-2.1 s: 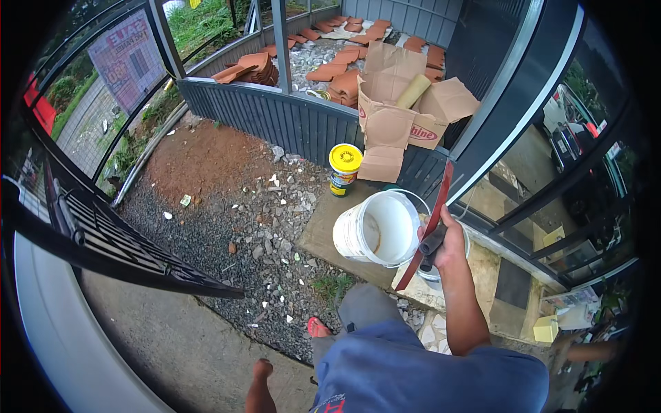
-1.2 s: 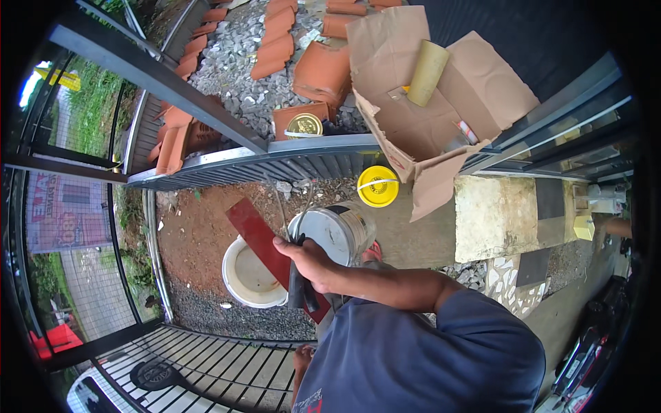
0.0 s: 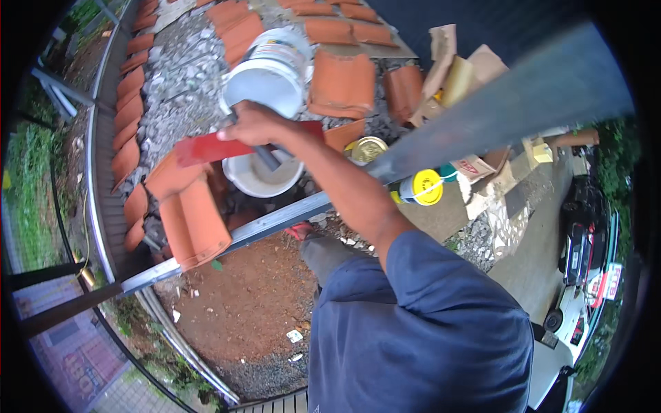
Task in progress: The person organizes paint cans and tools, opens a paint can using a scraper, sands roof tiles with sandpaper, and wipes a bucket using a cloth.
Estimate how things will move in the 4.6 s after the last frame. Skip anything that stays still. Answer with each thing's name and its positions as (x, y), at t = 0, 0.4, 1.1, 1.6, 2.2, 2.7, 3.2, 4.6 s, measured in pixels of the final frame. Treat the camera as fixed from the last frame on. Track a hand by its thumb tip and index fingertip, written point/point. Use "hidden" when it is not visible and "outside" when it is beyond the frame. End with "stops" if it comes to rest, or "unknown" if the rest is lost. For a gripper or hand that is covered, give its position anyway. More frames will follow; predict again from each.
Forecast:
white plastic bucket with stained bottom: (263, 172) (271, 167) (283, 193) (283, 188) stops
white plastic bucket with printed label: (266, 78) (266, 116) (280, 151) (279, 150) (279, 143) (272, 149) stops
red flat blade and paint roller frames: (248, 142) (267, 147) (272, 179) (278, 169) (271, 151) (288, 133) (274, 157) (274, 154)
left hand: (308, 351)/(306, 346) (301, 356)/(299, 352) (305, 360)/(303, 357) (295, 350)/(296, 348) (287, 353)/(291, 354) (280, 344)/(285, 344) (278, 343)/(285, 346) (269, 256)/(273, 261)
right hand: (224, 136)/(239, 119) (258, 142)/(265, 136) (270, 186)/(276, 167) (284, 173)/(279, 166) (280, 154)/(274, 143) (286, 126)/(292, 125) (277, 166)/(280, 165) (418, 295)/(418, 295)

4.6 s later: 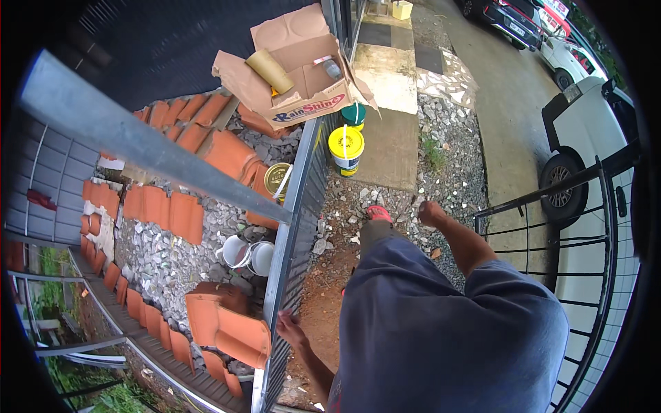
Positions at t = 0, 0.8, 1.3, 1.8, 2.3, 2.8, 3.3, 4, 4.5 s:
open cardboard box: (297, 77) (297, 77) (297, 77) (297, 77) (297, 77) (297, 77) (294, 86) (295, 85) (309, 66)
left hand: (281, 311)/(291, 311) (179, 261)/(161, 287) (189, 204)/(175, 225) (163, 259)/(164, 276) (176, 276)/(177, 279) (200, 231)/(205, 255) (201, 232)/(205, 258) (241, 120)/(239, 122) (277, 110)/(272, 112)
right hand: (420, 211)/(421, 211) (393, 141)/(394, 143) (350, 119)/(350, 121) (375, 136)/(372, 139) (365, 43)/(364, 42) (319, 70)/(312, 74) (306, 56)/(297, 49) (337, 69)/(338, 67) (372, 46)/(367, 44)

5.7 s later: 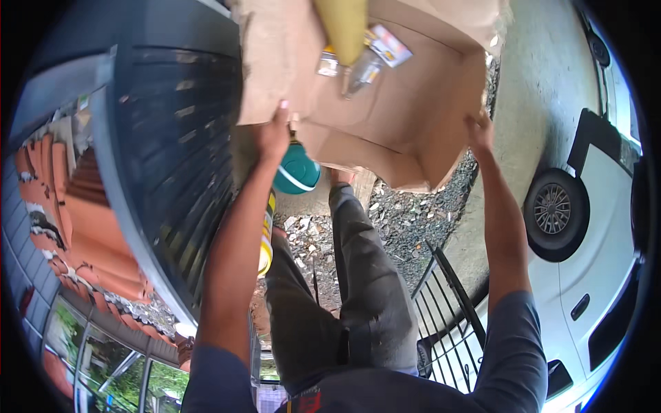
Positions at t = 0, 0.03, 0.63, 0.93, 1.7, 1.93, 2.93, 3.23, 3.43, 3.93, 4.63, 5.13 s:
open cardboard box: (377, 93) (369, 89) (320, 94) stops
packaged mini paint roller: (387, 45) (387, 45) (387, 45) (332, 55) (257, 244) (178, 355) (135, 279) (134, 277) (136, 275) (123, 288) (93, 366) (93, 350)
paint pail with yellow lid: (265, 240) (265, 240) (265, 240) (265, 240) (265, 240) (265, 240) (246, 244) (257, 257) (281, 235) (359, 118) (339, 121) (339, 121)
left hand: (291, 103)/(281, 99) (282, 101)/(272, 97) (264, 155)/(254, 157) (345, 221)/(334, 214) (283, 253)/(279, 242) (183, 310)/(166, 304) (152, 269)/(134, 264) (153, 269)/(136, 263) (154, 267)/(138, 260) (162, 272)/(137, 260) (173, 265)/(141, 254) (179, 259)/(148, 246)
right hand: (468, 122)/(469, 112) (455, 111)/(457, 103) (372, 86)/(375, 68) (335, 53)/(353, 37) (316, 254)/(305, 232) (300, 232)/(302, 221) (246, 262)/(252, 269) (265, 275)/(269, 279) (301, 256)/(311, 269) (373, 124)/(377, 119) (322, 214)/(323, 215) (287, 234)/(282, 229)

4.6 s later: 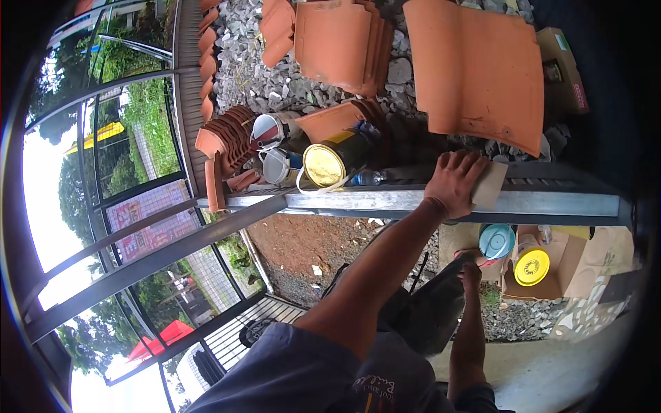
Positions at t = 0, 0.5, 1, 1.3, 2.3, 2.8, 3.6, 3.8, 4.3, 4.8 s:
packaged mini paint roller: (490, 185) (490, 180) (476, 160) (475, 161) (376, 186) (382, 185) (378, 184) (377, 184) (374, 184) (370, 186)
green and yellow paint can with gold lid: hidden hidden (448, 202) (445, 201) (455, 329) (261, 120) (271, 105) (269, 105) (284, 112) (284, 112)
left hand: (473, 196)/(484, 157) (469, 192)/(479, 153) (473, 172)/(474, 151) (473, 171)/(474, 150) (390, 198)/(392, 160) (395, 204)/(396, 170) (391, 197)/(388, 169) (389, 204)/(387, 174) (384, 206)/(380, 174) (367, 196)/(364, 168)
right hand: (465, 264)/(462, 263) (443, 239)/(443, 230) (433, 213)/(441, 207) (437, 205)/(438, 202) (428, 356)/(433, 368) (241, 145)/(251, 146) (272, 118)/(276, 112) (274, 111)/(277, 109) (286, 164)/(289, 158) (306, 210)/(313, 193)

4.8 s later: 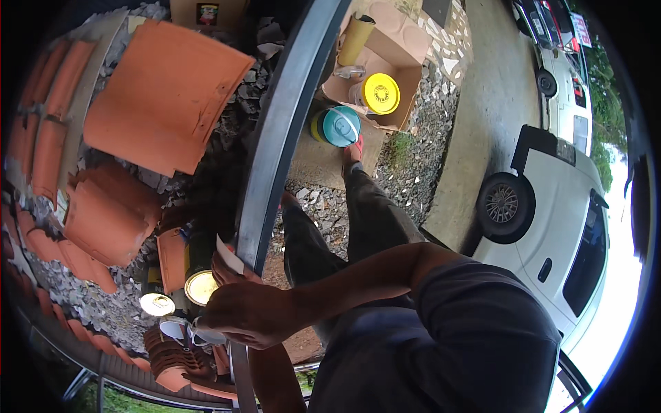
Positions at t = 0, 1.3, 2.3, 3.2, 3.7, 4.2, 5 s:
packaged mini paint roller: (229, 256) (274, 28) (278, 30) (271, 30) (292, 28) (375, 258) (327, 362)
paint can with teal lid: (339, 126) (341, 129) (349, 86) stops
left hand: (242, 260)/(216, 252) (289, 33)/(260, 23) (291, 35)/(266, 24) (287, 36)/(257, 25) (291, 51)/(268, 15) (387, 260)/(374, 250) (355, 353)/(356, 343)
right hand: (224, 336)/(205, 325) (337, 142)/(335, 143) (345, 87)/(344, 91) (345, 96)/(339, 91) (401, 160)/(397, 155) (444, 186)/(447, 186) (335, 366)/(320, 358)

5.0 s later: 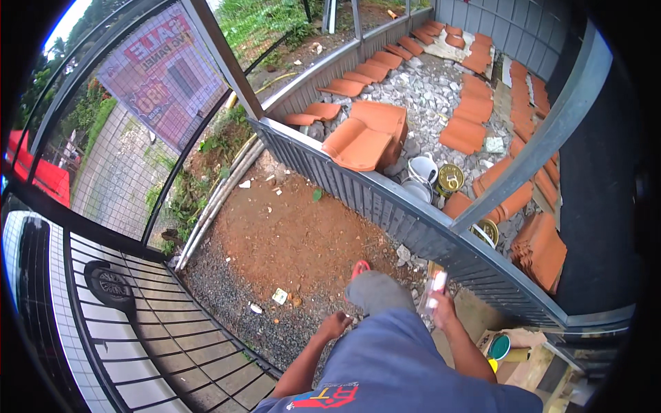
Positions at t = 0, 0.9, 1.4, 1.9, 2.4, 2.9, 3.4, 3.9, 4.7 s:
packaged mini paint roller: (435, 288) (341, 223) (263, 147) (292, 139) (322, 127) (358, 70) (355, 56) (378, 36) (444, 31)
left hand: (352, 317)/(347, 321) (248, 210)/(236, 214) (204, 36)/(202, 30) (220, 35)/(201, 35) (236, 85)/(237, 77) (301, 58)/(303, 59) (331, 27)/(336, 31) (370, 17)/(375, 24) (442, 22)/(445, 36)
right hand: (429, 294)/(430, 283) (331, 217)/(340, 227) (256, 142)/(264, 153) (296, 131)/(294, 142) (327, 120)/(325, 129) (361, 65)/(360, 73) (359, 47)/(352, 63) (377, 29)/(372, 36) (447, 25)/(445, 38)

